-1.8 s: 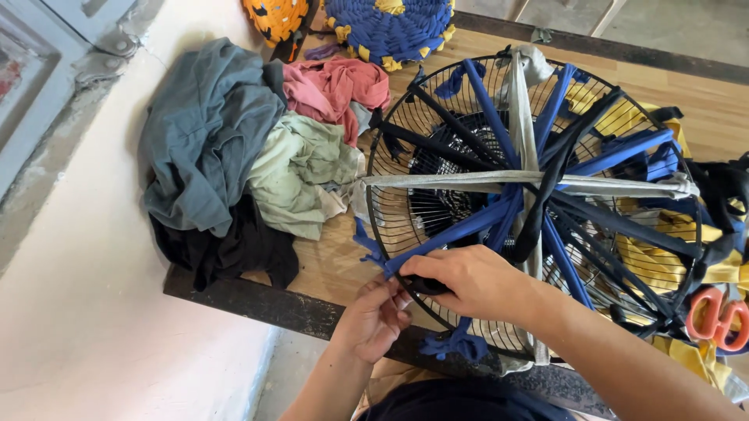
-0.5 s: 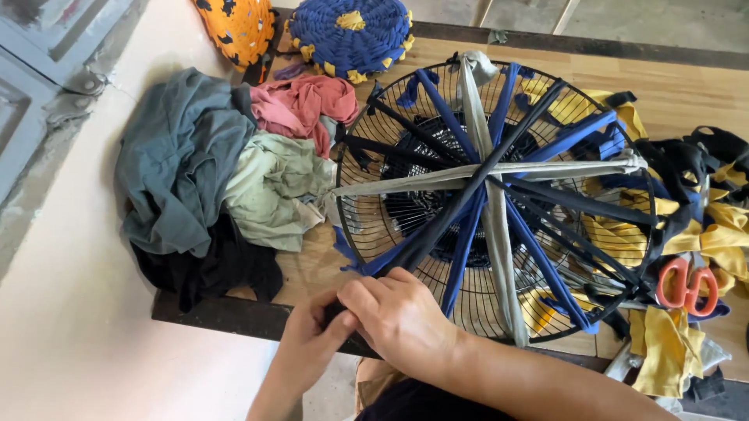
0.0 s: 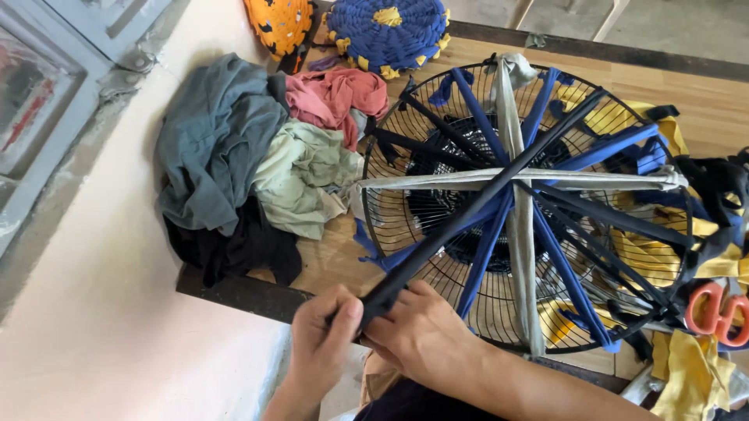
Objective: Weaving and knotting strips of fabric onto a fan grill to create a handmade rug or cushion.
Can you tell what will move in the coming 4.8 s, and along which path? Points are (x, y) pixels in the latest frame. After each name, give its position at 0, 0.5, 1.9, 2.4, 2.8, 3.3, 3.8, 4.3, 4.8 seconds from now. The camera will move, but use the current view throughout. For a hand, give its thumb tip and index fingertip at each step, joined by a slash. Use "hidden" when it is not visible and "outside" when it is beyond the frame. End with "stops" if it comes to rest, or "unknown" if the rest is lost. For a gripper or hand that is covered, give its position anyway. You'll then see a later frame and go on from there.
round wire fan grill with fabric spokes: (525, 201) (525, 201) (525, 201) (514, 197) (551, 160) (549, 142) (548, 143) (539, 147) (538, 151)
long black fabric strip: (480, 201) (448, 195) (484, 185) (472, 182) (527, 163) (543, 148) (542, 149) (528, 153) (536, 156)
left hand: (354, 297)/(353, 314) (332, 263)/(321, 272) (393, 287)/(382, 278) (390, 274)/(387, 267) (485, 281)/(478, 281) (544, 296)/(537, 289) (543, 301)/(541, 293) stops
right hand: (377, 349)/(380, 337) (391, 395)/(363, 360) (365, 214)/(368, 200) (402, 297)/(424, 268) (543, 309)/(515, 270) (569, 305)/(560, 262) (581, 187)/(591, 180) (537, 215)/(529, 208) (584, 262)/(582, 266)

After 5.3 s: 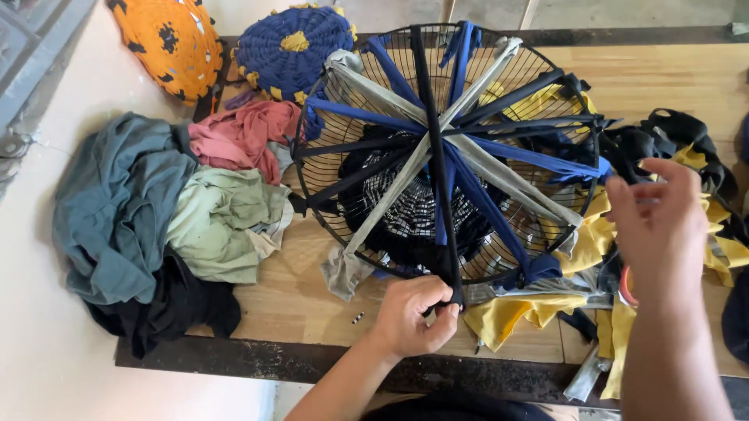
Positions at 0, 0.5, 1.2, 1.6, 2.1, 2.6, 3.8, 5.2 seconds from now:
round wire fan grill with fabric spokes: (446, 150) (446, 121) (429, 145) (433, 144) (437, 148) (434, 166) stops
long black fabric strip: (438, 158) (443, 131) (419, 156) (428, 154) (435, 157) (440, 165) (425, 171) (428, 179)
left hand: (454, 311)/(444, 312) (461, 288)/(460, 282) (452, 288)/(452, 273) (451, 299)/(450, 281) (460, 304)/(444, 299) (447, 311)/(421, 312) (430, 318)/(423, 307) (457, 361)/(446, 350)
right hand: (611, 189)/(635, 182) (572, 177)/(550, 181) (484, 298)/(485, 267) (475, 303)/(483, 290) (497, 295)/(491, 285) (549, 282)/(540, 281) (475, 312)/(475, 307) (484, 333)/(490, 323)

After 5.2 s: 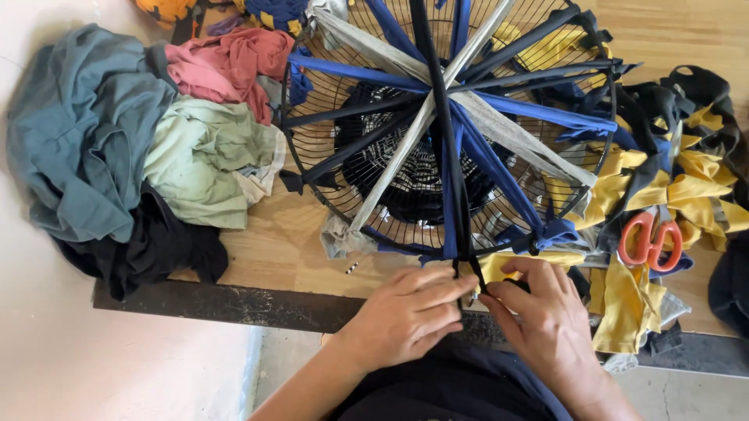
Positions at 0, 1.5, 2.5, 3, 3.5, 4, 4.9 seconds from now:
round wire fan grill with fabric spokes: (448, 111) (448, 111) (448, 111) (448, 111) (448, 111) (447, 119) (425, 151)
long black fabric strip: (446, 123) (439, 121) (442, 137) (440, 127) (440, 122) (454, 114) (484, 20)
left hand: (456, 323)/(445, 311) (447, 299)/(448, 284) (443, 309)/(448, 299) (376, 274)/(380, 269) (422, 256)/(398, 222) (447, 206)/(450, 149) (467, 56)/(465, 47)
right hand: (487, 296)/(495, 286) (462, 266)/(474, 253) (482, 322)/(508, 334) (547, 289)/(563, 302) (592, 265)/(606, 251) (591, 235)/(579, 201) (589, 172)/(578, 160)

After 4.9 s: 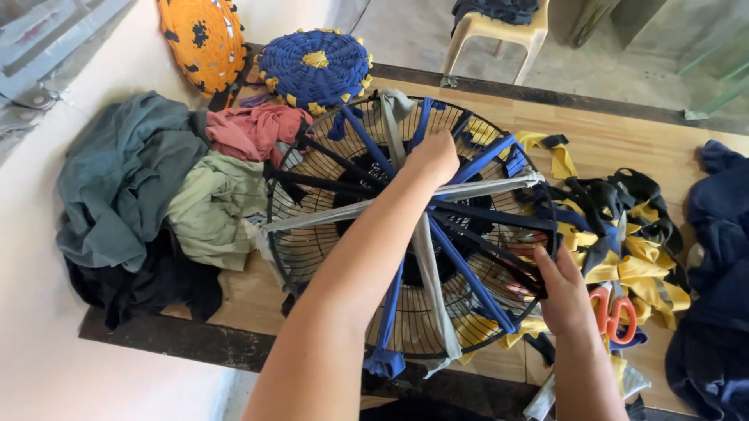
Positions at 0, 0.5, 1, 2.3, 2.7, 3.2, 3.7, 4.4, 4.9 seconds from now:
round wire fan grill with fabric spokes: (410, 220) (411, 218) (414, 217) (421, 216) (427, 210) (429, 209) (433, 191) (432, 171) (455, 211)
long black fabric strip: (460, 126) (469, 119) (404, 203) (418, 194) (427, 184) (427, 177) (431, 166) (433, 140) (453, 187)
left hand: (447, 150)/(446, 143) (467, 137)/(462, 130) (436, 149)/(419, 159) (392, 206)/(392, 205) (402, 194)/(397, 204) (408, 189)/(408, 187) (409, 171)/(413, 168) (413, 148)/(421, 146) (427, 195)/(428, 189)
right hand: (541, 248)/(533, 238) (538, 252)/(530, 240) (546, 249)/(528, 241) (508, 316)/(533, 348) (500, 318)/(523, 350) (503, 335)/(497, 307) (474, 325)/(475, 302) (452, 296)/(451, 274) (468, 323)/(465, 285)

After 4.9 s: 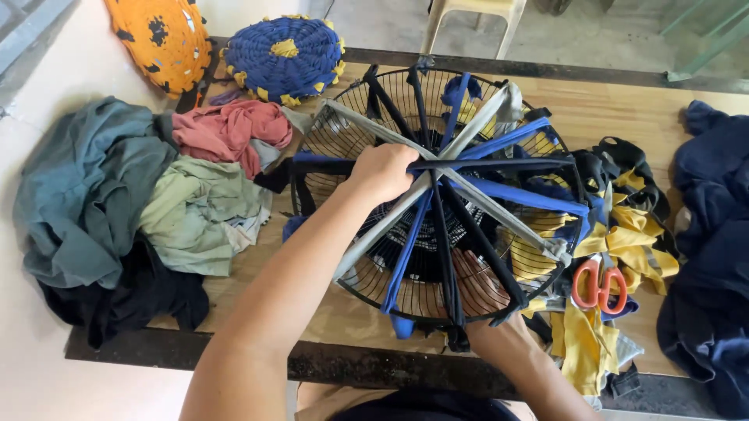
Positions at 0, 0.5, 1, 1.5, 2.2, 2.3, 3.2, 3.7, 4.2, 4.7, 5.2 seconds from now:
round wire fan grill with fabric spokes: (437, 189) (432, 187) (435, 184) (430, 183) (420, 181) stops
long black fabric strip: (433, 165) (428, 165) (429, 165) (426, 154) (418, 158) stops
plain yellow fabric strip: hidden hidden hidden hidden hidden hidden hidden (597, 206) (615, 158) (499, 196) (461, 243)
bunch of black and yellow fabric scraps: (614, 185) (614, 185) (614, 185) (614, 185) (614, 185) (614, 185) (618, 176) (623, 194) (623, 194) (623, 194) (637, 181)
left hand: (407, 176)/(408, 170) (410, 182)/(398, 174) (409, 181)/(398, 178) (384, 156)/(392, 147) (426, 255)/(420, 217) (420, 257)/(414, 224) (422, 259)/(417, 232) (420, 259)/(417, 233) (538, 237)/(518, 150) (390, 212)/(393, 223) (361, 218)/(362, 224)
right hand: (460, 300)/(453, 264) (486, 393)/(484, 363) (487, 324)/(490, 315) (533, 262)/(559, 236) (590, 235)/(605, 220) (594, 235)/(602, 228) (584, 189)/(602, 175) (592, 205)/(599, 179) (665, 117)/(641, 111) (618, 169)/(619, 164) (665, 171)/(673, 163)

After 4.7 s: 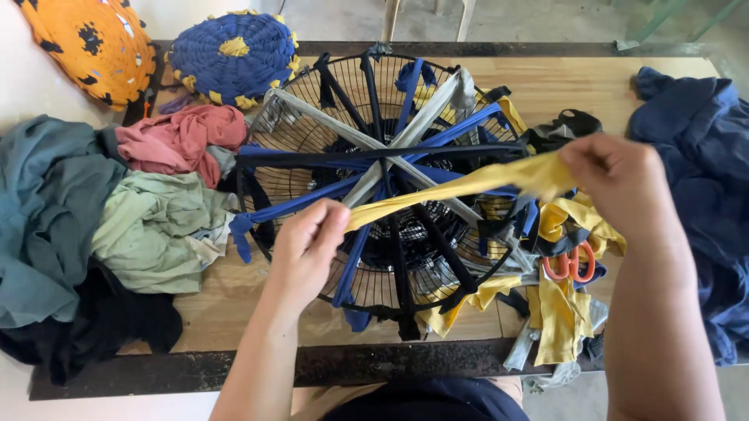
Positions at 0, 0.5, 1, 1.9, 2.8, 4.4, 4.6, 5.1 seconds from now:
orange-handled scissors: (569, 251) (569, 251) (569, 251) (569, 251) (569, 251) (665, 331) (512, 250) (485, 247)
plain yellow fabric strip: (462, 187) (427, 237) (427, 236) (446, 231) (475, 242) stops
yellow fabric strip with white tag: hidden hidden hidden (604, 180) (413, 261) (390, 292) (408, 317) (407, 302)
bunch of black and yellow fabric scraps: (568, 193) (589, 164) (620, 179) hidden (604, 186) stops
left hand: (348, 214)/(353, 224) (320, 222)/(322, 227) (322, 224)/(324, 230) (385, 247)/(382, 251) (381, 241)/(322, 182) (384, 251)/(387, 245) (431, 295)/(434, 289) (427, 295)/(426, 288)
right hand: (572, 153)/(573, 148) (619, 151)/(625, 143) (651, 167)/(671, 149) (624, 145)/(619, 119) (462, 276)/(450, 259) (613, 326)/(585, 301) (526, 303)/(494, 283) (456, 283)/(453, 280)

